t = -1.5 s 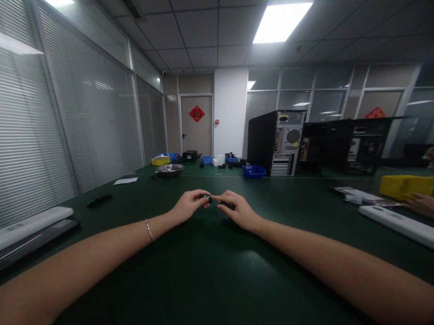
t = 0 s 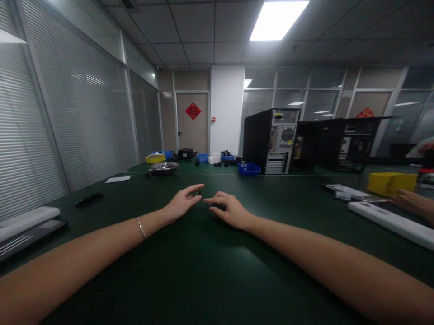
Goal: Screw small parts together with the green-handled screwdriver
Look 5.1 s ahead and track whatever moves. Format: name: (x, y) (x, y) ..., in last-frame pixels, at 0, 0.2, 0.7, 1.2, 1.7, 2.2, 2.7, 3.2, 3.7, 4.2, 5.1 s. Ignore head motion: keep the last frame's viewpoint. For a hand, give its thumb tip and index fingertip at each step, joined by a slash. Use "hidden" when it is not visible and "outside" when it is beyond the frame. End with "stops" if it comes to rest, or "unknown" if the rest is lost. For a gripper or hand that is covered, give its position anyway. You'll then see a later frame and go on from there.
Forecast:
small black plastic part: (197, 193) (196, 201) (195, 207) (195, 205) (197, 203) (197, 204) (194, 201) (194, 208) (192, 213) (194, 209) (201, 206)
left hand: (202, 198)/(204, 188) (202, 205)/(205, 200) (199, 210)/(203, 207) (197, 208)/(203, 204) (198, 205)/(205, 202) (198, 205)/(204, 201) (198, 198)/(200, 200) (204, 210)/(207, 213) (197, 224)/(203, 211) (198, 219)/(203, 208) (204, 216)/(209, 202)
right hand: (212, 209)/(205, 200) (215, 204)/(209, 195) (211, 210)/(204, 204) (210, 212)/(202, 205) (211, 210)/(203, 202) (210, 210)/(202, 201) (213, 207)/(207, 199) (213, 207)/(208, 199) (213, 208)/(214, 207) (212, 221)/(213, 215) (209, 205)/(207, 205)

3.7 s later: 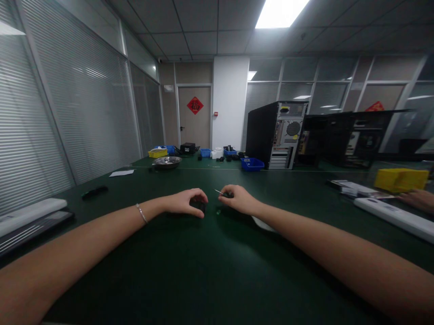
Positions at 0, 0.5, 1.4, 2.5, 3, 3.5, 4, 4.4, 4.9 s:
green-handled screwdriver: (226, 194) (223, 202) (220, 191) (220, 196) (221, 195) (224, 198) (223, 197) stops
small black plastic part: (197, 204) (199, 201) (207, 197) (209, 196) (200, 183) (198, 182) (197, 182) (202, 187) (205, 189)
left hand: (202, 216)/(209, 202) (203, 210)/(209, 199) (210, 207)/(215, 194) (212, 205)/(214, 193) (200, 183)/(202, 177) unknown
right hand: (219, 199)/(219, 198) (218, 213)/(219, 206) (214, 197)/(212, 196) (214, 200)/(211, 194) (216, 200)/(210, 189) (219, 204)/(213, 196) (218, 200)/(213, 192) stops

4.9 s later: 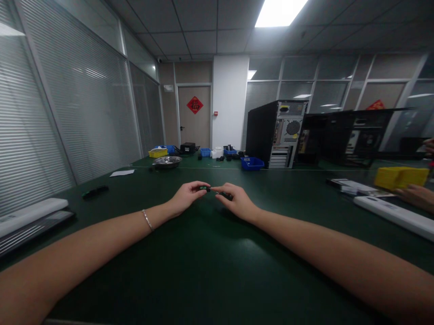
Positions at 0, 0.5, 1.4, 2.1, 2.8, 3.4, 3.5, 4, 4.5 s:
small black plastic part: (204, 189) (205, 192) (207, 191) (204, 187) (207, 190) (208, 193) (208, 193) (210, 193) (204, 203)
left hand: (207, 192)/(211, 187) (208, 194)/(213, 191) (210, 194)/(214, 191) (205, 188)/(206, 181) (208, 195)/(212, 189) (208, 193)/(213, 188) (208, 193)/(213, 187) (209, 193)/(214, 190) (211, 203)/(216, 206)

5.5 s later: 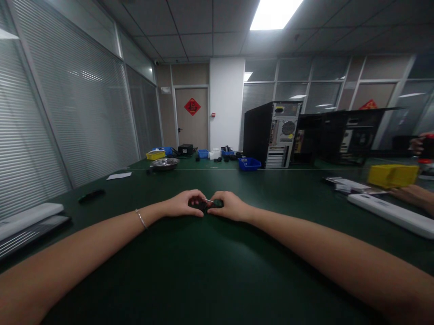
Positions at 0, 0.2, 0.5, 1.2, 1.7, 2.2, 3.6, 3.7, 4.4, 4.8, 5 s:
green-handled screwdriver: (216, 203) (215, 201) (213, 202) (219, 192) (220, 191) (216, 194) stops
small black plastic part: (199, 205) (201, 202) (200, 201) (200, 198) (202, 198) (202, 200) (203, 198) (203, 198) (201, 193) stops
left hand: (202, 216)/(207, 203) (203, 210)/(206, 199) (201, 207)/(205, 197) (200, 203)/(205, 193) (200, 201)/(206, 195) (203, 198)/(207, 198) (206, 203)/(213, 195) (206, 201)/(213, 193) (201, 193)/(207, 190) stops
right hand: (210, 213)/(209, 207) (211, 210)/(209, 205) (209, 210)/(207, 207) (211, 199)/(209, 196) (212, 194)/(210, 194) (209, 200)/(206, 198) stops

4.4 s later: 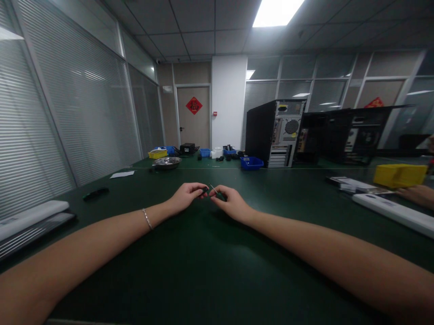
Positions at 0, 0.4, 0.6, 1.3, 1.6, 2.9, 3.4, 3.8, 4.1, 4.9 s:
green-handled screwdriver: (220, 194) (220, 194) (220, 194) (219, 195) (218, 195) (215, 188) (212, 188) (215, 189) (215, 189) (215, 198)
small black plastic part: (205, 192) (205, 192) (207, 192) (203, 188) (199, 188) (202, 187) (200, 190) (198, 188) (195, 188) (199, 195)
left hand: (205, 192)/(211, 189) (207, 193)/(211, 190) (207, 194)/(211, 189) (202, 187)/(206, 181) (201, 186)/(207, 183) (203, 185)/(207, 185) (201, 187)/(205, 190) (201, 185)/(205, 188) (198, 191)/(202, 188) (202, 196)/(205, 191)
right hand: (213, 199)/(209, 196) (214, 198)/(211, 193) (213, 198)/(212, 195) (212, 201)/(208, 194) (212, 200)/(209, 193) (212, 186)/(209, 182) (207, 189)/(206, 186) (210, 191)/(208, 186) (210, 194)/(205, 186) (210, 199)/(203, 194)

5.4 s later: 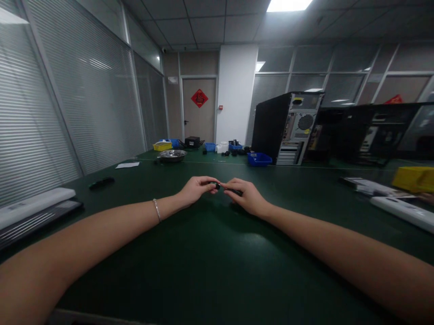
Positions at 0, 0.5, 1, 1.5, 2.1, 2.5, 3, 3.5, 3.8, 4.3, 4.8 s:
green-handled screwdriver: (233, 190) (229, 190) (230, 196) (232, 197) (233, 196) (231, 201) (225, 206) (229, 200) stops
small black plastic part: (216, 186) (212, 186) (212, 191) (215, 192) (214, 189) (210, 192) (209, 195) (209, 192) (211, 192) (212, 195) (214, 196)
left hand: (218, 188)/(221, 183) (215, 188)/(218, 183) (213, 193)/(216, 187) (217, 194)/(219, 187) (216, 193)/(219, 186) (211, 194)/(211, 187) (212, 191)/(212, 188) (214, 197)/(216, 189) stops
right hand: (227, 194)/(218, 186) (223, 193)/(215, 186) (223, 198)/(215, 191) (226, 200)/(217, 192) (228, 201)/(220, 192) (226, 206)/(217, 196) (222, 210)/(212, 201) (225, 204)/(216, 195) stops

